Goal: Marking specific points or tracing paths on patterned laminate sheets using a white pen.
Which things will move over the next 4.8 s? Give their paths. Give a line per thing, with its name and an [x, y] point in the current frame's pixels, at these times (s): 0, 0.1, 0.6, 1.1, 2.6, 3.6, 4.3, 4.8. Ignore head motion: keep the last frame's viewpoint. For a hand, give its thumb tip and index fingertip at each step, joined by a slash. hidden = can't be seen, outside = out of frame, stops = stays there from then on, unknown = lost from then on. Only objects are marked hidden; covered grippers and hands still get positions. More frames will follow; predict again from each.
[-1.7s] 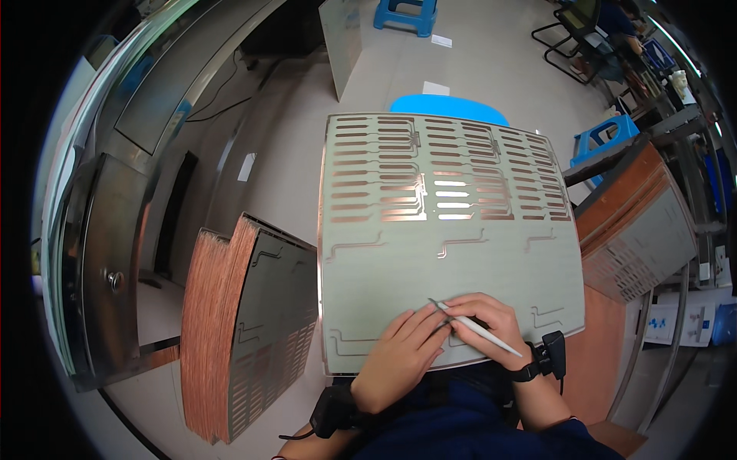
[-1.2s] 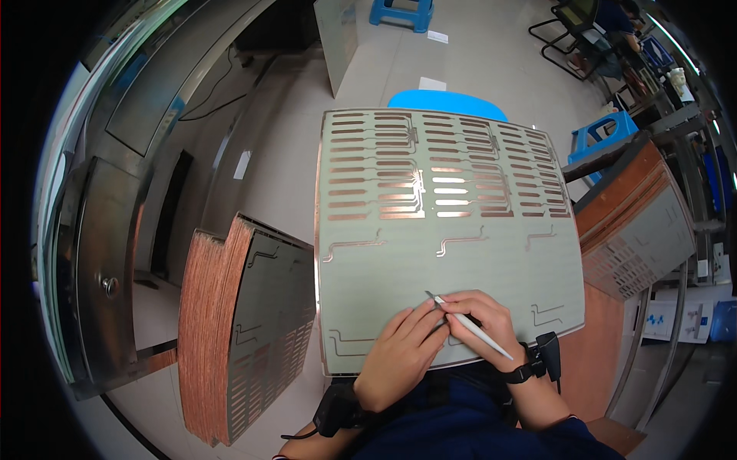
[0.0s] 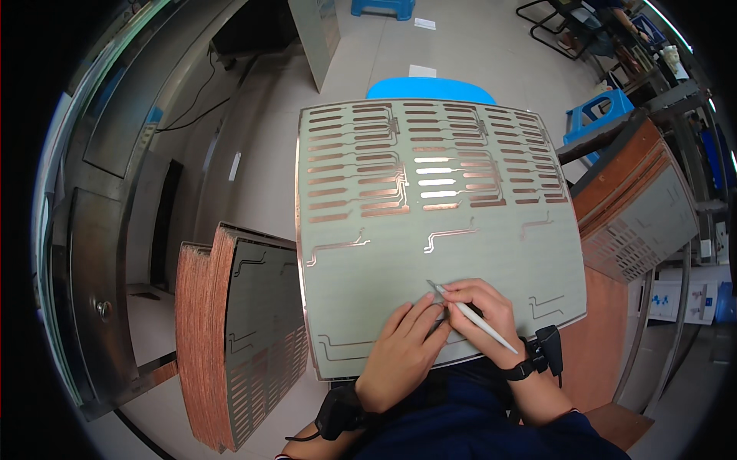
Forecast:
white pen: [477, 320] [480, 318] [478, 319] [481, 307] [566, 305] [539, 303] [546, 291] [546, 286]
green copper-patterned laminate sheet: [441, 230] [442, 230] [439, 230] [438, 230] [455, 228] [456, 218] [453, 211] [451, 211]
left hand: [437, 344]/[449, 322] [438, 344]/[450, 322] [426, 343]/[442, 325] [428, 342]/[443, 324] [470, 334]/[494, 304] [446, 340]/[468, 315] stops
right hand: [449, 305]/[447, 295] [450, 308]/[449, 298] [440, 314]/[443, 304] [438, 306]/[442, 299] [542, 286]/[543, 279] [523, 280]/[534, 275] [532, 269]/[540, 264] [533, 261]/[542, 256]

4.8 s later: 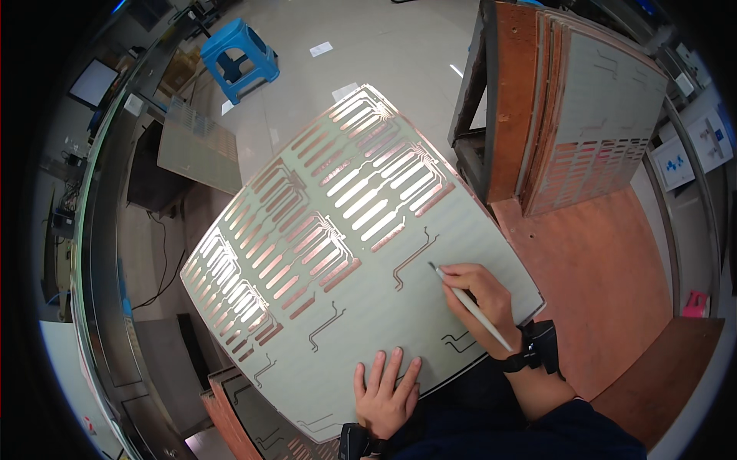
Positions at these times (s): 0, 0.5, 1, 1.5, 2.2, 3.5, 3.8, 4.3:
white pen: [473, 308] [476, 306] [466, 313] [463, 311] [510, 317] [544, 261] [541, 265] [561, 263]
green copper-patterned laminate sheet: [357, 270] [358, 270] [359, 268] [359, 270] [361, 270] [330, 285] [316, 276] [291, 331]
left hand: [411, 385]/[416, 361] [410, 385]/[416, 361] [410, 384]/[415, 360] [411, 383]/[416, 360] [406, 383]/[410, 360] [418, 374]/[423, 350] [370, 370]/[361, 350] [242, 365]/[250, 360]
right hand: [446, 288]/[449, 280] [448, 287]/[451, 279] [437, 294]/[438, 288] [433, 292]/[438, 286] [486, 294]/[492, 290] [546, 229]/[534, 216] [517, 232]/[510, 235] [537, 231]/[526, 241]

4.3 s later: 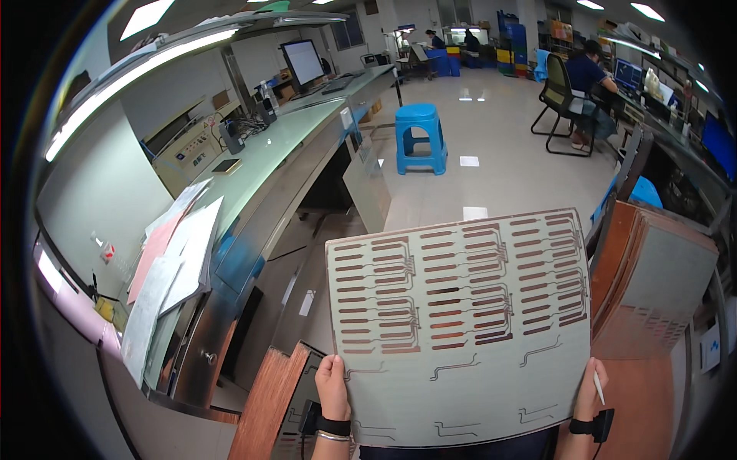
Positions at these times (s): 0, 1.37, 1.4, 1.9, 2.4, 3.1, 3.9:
white pen: [599, 386] hidden hidden [626, 328] [555, 321] [395, 443] [374, 459]
green copper-patterned laminate sheet: [461, 336] [657, 388] [662, 384] [655, 294] stops
batch of green laminate sheets: [299, 408] [299, 408] [299, 408] [299, 408] [299, 408] [295, 434] [304, 441]
left hand: [336, 356]/[345, 357] [610, 382]/[613, 382] [612, 376]/[616, 378] [438, 359]/[444, 348] outside/[259, 448] outside/[273, 446] outside
right hand: [592, 359]/[581, 366] [651, 405]/[652, 391] [653, 398]/[655, 385] [626, 314]/[640, 309] [550, 303]/[556, 283] [372, 435]/[354, 413] [352, 451]/[338, 439]

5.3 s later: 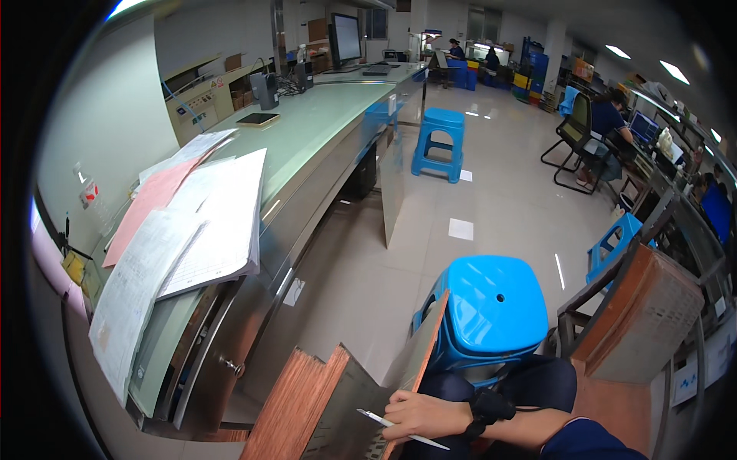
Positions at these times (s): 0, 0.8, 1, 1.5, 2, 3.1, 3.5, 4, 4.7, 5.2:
white pen: [403, 431] [578, 427] [622, 369] [583, 361] [593, 385] [579, 395] [587, 393] [607, 394] [609, 377] [524, 383]
green copper-patterned laminate sheet: [412, 374] [481, 370] [528, 357] [500, 341] [506, 333] [492, 338] [489, 345] [493, 341] [503, 363] [503, 361]
batch of green laminate sheets: [424, 366] [469, 367] [492, 350] [477, 344] [486, 337] [476, 341] [477, 348] [482, 343] [470, 265] [470, 265]
left hand: [345, 457]/[359, 454] outside/[391, 457] [419, 451]/[416, 433] [465, 423]/[460, 413] [425, 412]/[430, 417] [381, 378]/[375, 386] [386, 389]/[394, 401] [386, 407]/[396, 415] [412, 414]/[401, 428] [487, 411]/[497, 390]
right hand: [391, 445]/[399, 436] [563, 434]/[567, 434] [608, 372]/[608, 371] [571, 370]/[572, 365] [592, 368]/[594, 358] [580, 381]/[581, 371] [586, 377]/[586, 368] [605, 379]/[601, 373] [603, 359]/[600, 349] [506, 376]/[506, 367]

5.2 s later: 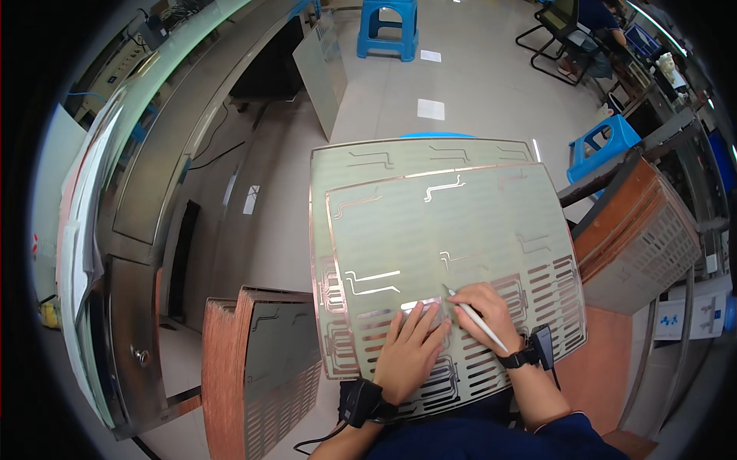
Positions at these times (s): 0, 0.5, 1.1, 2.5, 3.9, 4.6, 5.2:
white pen: [478, 321] [474, 316] [477, 316] [437, 308] [423, 310] [410, 311] [450, 297]
right hand: [456, 309]/[455, 297] [457, 307]/[450, 293] [459, 306]/[451, 294] [410, 300]/[405, 289] [394, 308]/[386, 298] [384, 306]/[376, 297] [426, 284]/[424, 273]

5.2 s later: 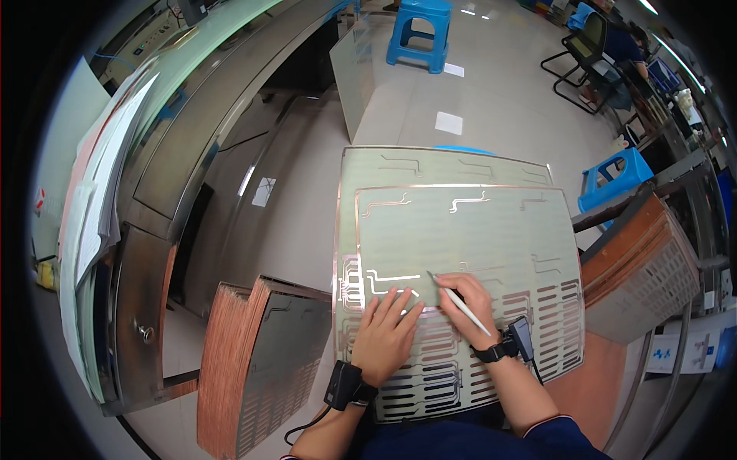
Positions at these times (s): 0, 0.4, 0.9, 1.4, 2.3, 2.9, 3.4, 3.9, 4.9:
white pen: [463, 307] [491, 310] [583, 334] [576, 375] [492, 338] [496, 335] [510, 337] stops
green copper-patterned laminate sheet: [466, 299] [470, 297] [470, 296] [460, 313] [454, 310] [454, 309] [455, 307] [455, 306] hidden
left hand: [410, 328]/[421, 303] [404, 326]/[416, 304] [401, 320]/[412, 299] [399, 315]/[404, 294] [453, 341]/[468, 323] stops
right hand: [441, 293]/[441, 282] [473, 292]/[472, 275] [583, 319]/[582, 320] [578, 351]/[581, 347] [476, 328]/[480, 315] [480, 326]/[484, 313] [496, 324]/[500, 313] unknown

